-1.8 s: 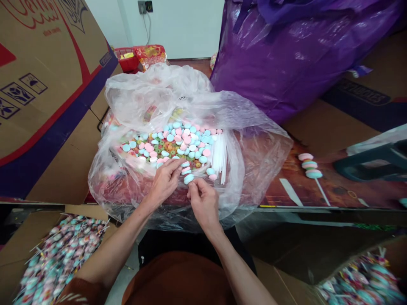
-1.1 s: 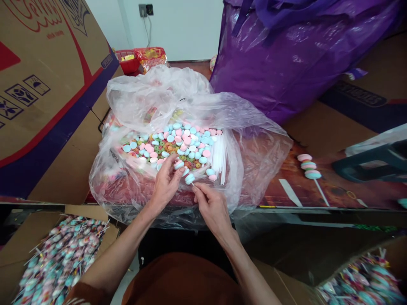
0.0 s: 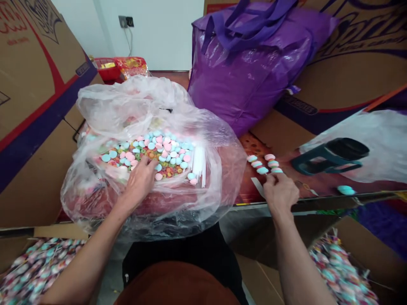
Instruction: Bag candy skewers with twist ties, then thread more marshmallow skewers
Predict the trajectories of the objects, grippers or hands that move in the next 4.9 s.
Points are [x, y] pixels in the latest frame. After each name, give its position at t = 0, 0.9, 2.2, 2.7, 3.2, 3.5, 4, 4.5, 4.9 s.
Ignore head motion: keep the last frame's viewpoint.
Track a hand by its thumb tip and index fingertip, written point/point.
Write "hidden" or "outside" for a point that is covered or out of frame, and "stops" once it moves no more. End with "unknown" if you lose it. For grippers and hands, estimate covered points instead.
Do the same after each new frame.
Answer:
marshmallow skewer: [257, 164] [266, 167] stops
marshmallow skewer: hidden hidden [187, 187] [181, 189] [174, 186] [173, 186] [169, 186] [173, 182] [186, 183]
right hand: [270, 175]/[267, 175] [215, 166]/[210, 165] [197, 197]/[193, 202] [187, 201]/[185, 207] [182, 201]/[174, 196] [178, 197]/[170, 191] [172, 195]/[164, 191] [176, 184]/[173, 192] [187, 190]/[184, 197]

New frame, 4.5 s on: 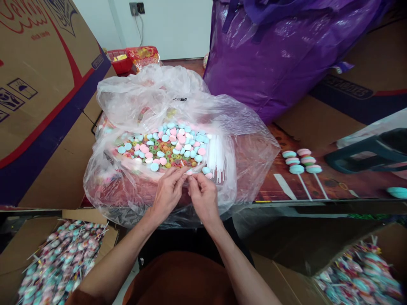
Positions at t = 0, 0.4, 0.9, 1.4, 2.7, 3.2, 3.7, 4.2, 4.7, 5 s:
marshmallow skewer: [188, 175] [200, 177] [200, 176] [200, 177] [200, 180] [222, 180] [207, 178] [199, 170] [198, 170] [186, 177]
left hand: [184, 173]/[190, 167] [187, 164]/[192, 163] [191, 163]/[195, 163] [192, 163]/[192, 163] [193, 178]/[201, 174] [209, 176]/[212, 175] [203, 175]/[205, 171] [194, 173]/[194, 166] [193, 173]/[192, 165] [180, 162]/[177, 155]
right hand: [190, 178]/[187, 186] [202, 183]/[199, 191] [201, 183]/[197, 188] [202, 184]/[198, 189] [198, 182]/[199, 196] [223, 186]/[219, 194] [204, 174]/[203, 175] [197, 174]/[197, 175] [196, 175]/[195, 176] [192, 189]/[185, 188]

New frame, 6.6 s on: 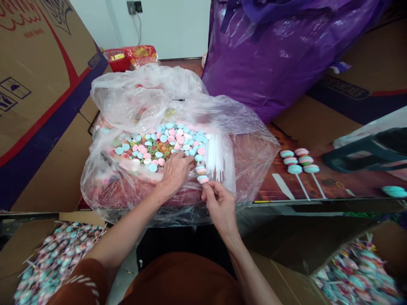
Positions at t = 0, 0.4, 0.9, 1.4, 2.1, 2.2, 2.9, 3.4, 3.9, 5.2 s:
marshmallow skewer: [202, 174] [202, 174] [189, 174] [187, 176] [185, 175] [185, 175] [192, 173] [190, 172] [186, 173] [183, 171]
left hand: [192, 165]/[193, 164] [192, 160]/[194, 162] [186, 159]/[182, 160] [185, 161]/[184, 159] [185, 165]/[181, 164] [185, 165]/[180, 164] [176, 150]/[179, 148] [172, 149]/[175, 153] [175, 155]/[179, 149] [179, 163]/[185, 160]
right hand: [205, 184]/[202, 191] [205, 185]/[202, 192] [196, 188]/[190, 189] [195, 189]/[190, 192] [192, 188]/[187, 194] [191, 186]/[186, 194] [196, 185]/[193, 190] [194, 184]/[191, 188] [192, 186]/[187, 188] [186, 181]/[185, 189]

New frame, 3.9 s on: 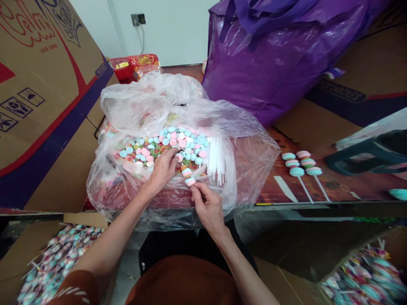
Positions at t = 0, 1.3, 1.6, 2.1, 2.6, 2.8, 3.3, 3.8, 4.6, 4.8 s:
marshmallow skewer: [188, 175] [185, 173] [184, 172] [217, 174] [287, 162] [280, 162] stops
left hand: [178, 158]/[182, 152] [181, 166]/[187, 163] [180, 167]/[187, 163] [168, 160]/[171, 155] [162, 159]/[165, 158] [160, 158]/[164, 157] [163, 164]/[165, 159] [167, 169]/[171, 170] [180, 169]/[176, 166] [176, 167]/[175, 159]
right hand: [194, 188]/[189, 190] [189, 183]/[187, 191] [188, 180]/[185, 185] [224, 190]/[218, 187] [289, 171]/[290, 174] [261, 172]/[256, 170] [222, 173]/[221, 167] [223, 184]/[221, 174] [195, 196]/[200, 207] [199, 200]/[202, 210]

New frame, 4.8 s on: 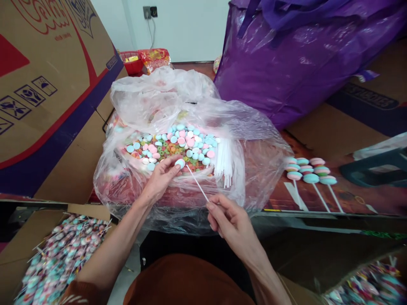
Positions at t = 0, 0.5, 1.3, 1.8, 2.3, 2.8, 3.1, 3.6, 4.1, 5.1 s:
marshmallow skewer: [197, 183] [191, 183] [187, 176] [203, 180] [192, 179] [191, 180] [191, 180] [190, 174] [188, 176] [200, 179]
left hand: [183, 165]/[182, 157] [187, 170]/[185, 161] [184, 178]/[189, 171] [191, 167]/[192, 168] [181, 162]/[183, 161] [179, 166]/[185, 165] [178, 159]/[183, 156] [183, 162]/[183, 157] [188, 172]/[183, 166] [187, 155]/[190, 152]
right hand: [206, 201]/[208, 211] [195, 193]/[191, 196] [188, 183]/[186, 192] [205, 188]/[202, 195] [194, 188]/[189, 191] [192, 188]/[189, 192] [192, 189]/[188, 192] [194, 188]/[188, 182] [194, 189]/[188, 193] [202, 187]/[200, 196]

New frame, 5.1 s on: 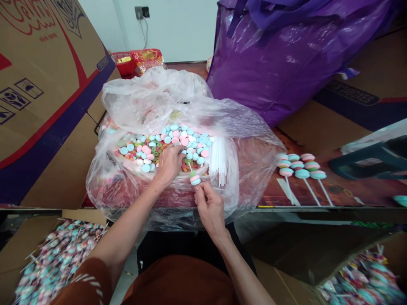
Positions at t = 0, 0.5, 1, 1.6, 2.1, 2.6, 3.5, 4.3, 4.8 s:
marshmallow skewer: [195, 179] [194, 179] [192, 180] [189, 183] [185, 182] [185, 178] [185, 178] [181, 177] [181, 179]
left hand: [182, 155]/[185, 153] [189, 154]/[193, 152] [181, 165]/[174, 161] [181, 164]/[179, 156] [177, 169]/[180, 162] [178, 180]/[186, 172] [170, 153]/[176, 153] [177, 164]/[173, 157] [177, 163]/[168, 161]
right hand: [197, 187]/[195, 196] [196, 187]/[195, 196] [195, 188]/[192, 196] [193, 193]/[188, 198] [189, 191]/[189, 201] [187, 185]/[187, 195] [188, 188]/[189, 198] [187, 189]/[181, 191] [185, 190]/[185, 199]

